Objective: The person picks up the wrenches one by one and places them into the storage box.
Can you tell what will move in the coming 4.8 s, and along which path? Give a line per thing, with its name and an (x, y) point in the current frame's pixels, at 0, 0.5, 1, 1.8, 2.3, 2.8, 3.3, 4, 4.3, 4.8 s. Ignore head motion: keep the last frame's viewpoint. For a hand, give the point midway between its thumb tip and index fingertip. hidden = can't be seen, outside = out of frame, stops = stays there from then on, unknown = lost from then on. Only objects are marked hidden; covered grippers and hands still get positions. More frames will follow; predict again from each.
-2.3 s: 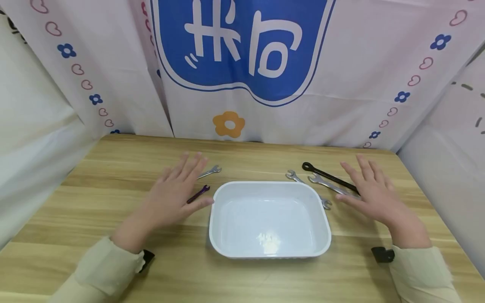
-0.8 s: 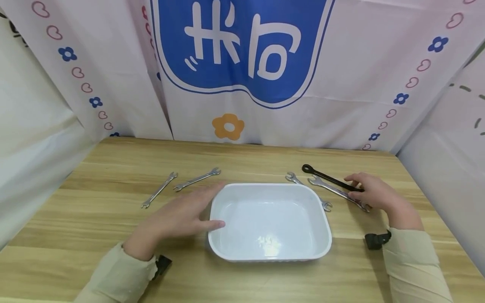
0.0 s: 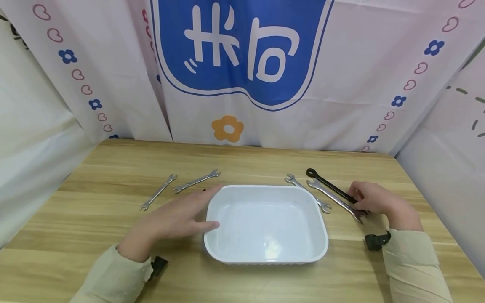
black combination wrench: (337, 190) (339, 189) (341, 185) (341, 182) (340, 176) (334, 172) (323, 176) (300, 193) (289, 201) (276, 217)
right hand: (344, 202) (347, 203) (344, 194) (346, 191) (345, 183) (341, 182) (333, 185) (310, 198) (302, 206) (287, 219)

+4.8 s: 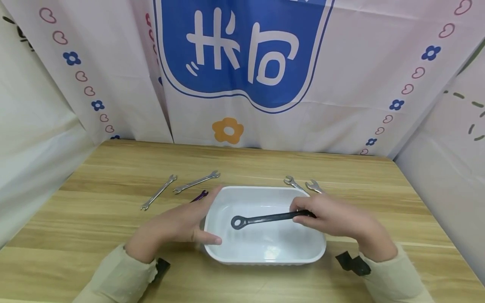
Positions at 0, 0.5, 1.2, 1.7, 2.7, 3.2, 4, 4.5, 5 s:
black combination wrench: (275, 217) (266, 229) (263, 234) (263, 237) stops
right hand: (286, 220) (278, 229) (275, 235) (278, 238) (282, 238) (284, 237) (279, 238) (282, 225) (291, 210)

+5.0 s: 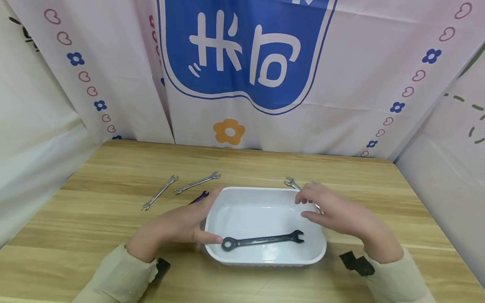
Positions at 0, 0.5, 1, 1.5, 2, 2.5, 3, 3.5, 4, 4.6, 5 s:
right hand: (292, 210) (305, 198) (322, 191) (332, 189) (332, 195) (330, 200) (327, 206) (328, 209) (329, 207) (332, 210) (339, 215)

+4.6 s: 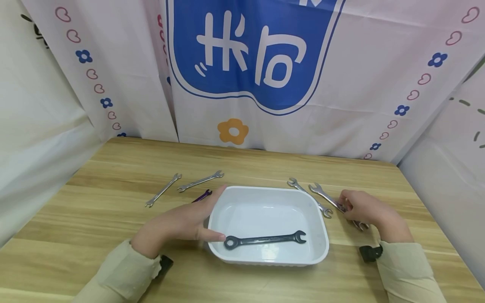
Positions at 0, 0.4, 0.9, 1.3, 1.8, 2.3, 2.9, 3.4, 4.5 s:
large silver open-end wrench: (339, 206) (339, 209) (340, 210) (338, 203) (339, 200) (338, 197) (331, 190) (323, 189) (300, 202)
right hand: (335, 211) (342, 216) (345, 218) (331, 210) (332, 206) (332, 202) (329, 197) (325, 197) (303, 209)

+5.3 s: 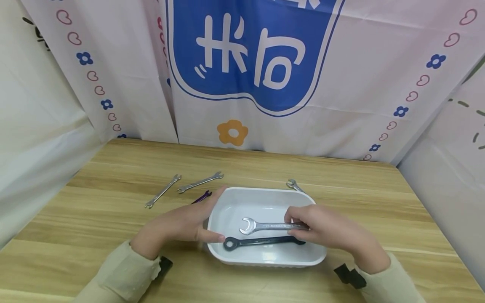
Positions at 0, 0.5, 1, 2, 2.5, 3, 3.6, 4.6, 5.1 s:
large silver open-end wrench: (274, 226) (270, 240) (269, 242) (268, 248) (268, 248) (269, 246) stops
right hand: (281, 231) (277, 242) (277, 245) (280, 250) (280, 247) (280, 246) (280, 243) stops

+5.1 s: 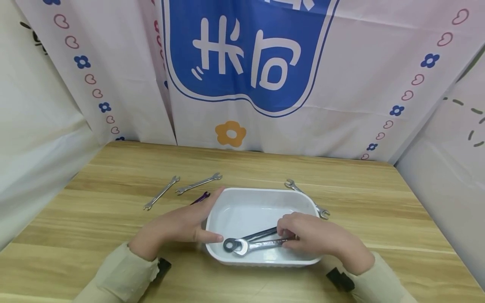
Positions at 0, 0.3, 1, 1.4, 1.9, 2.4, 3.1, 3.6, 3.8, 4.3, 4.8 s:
right hand: (277, 241) (279, 237) (289, 218) (297, 210) (305, 203) (314, 199) (312, 211) (312, 217) (312, 217) (313, 216) (322, 216)

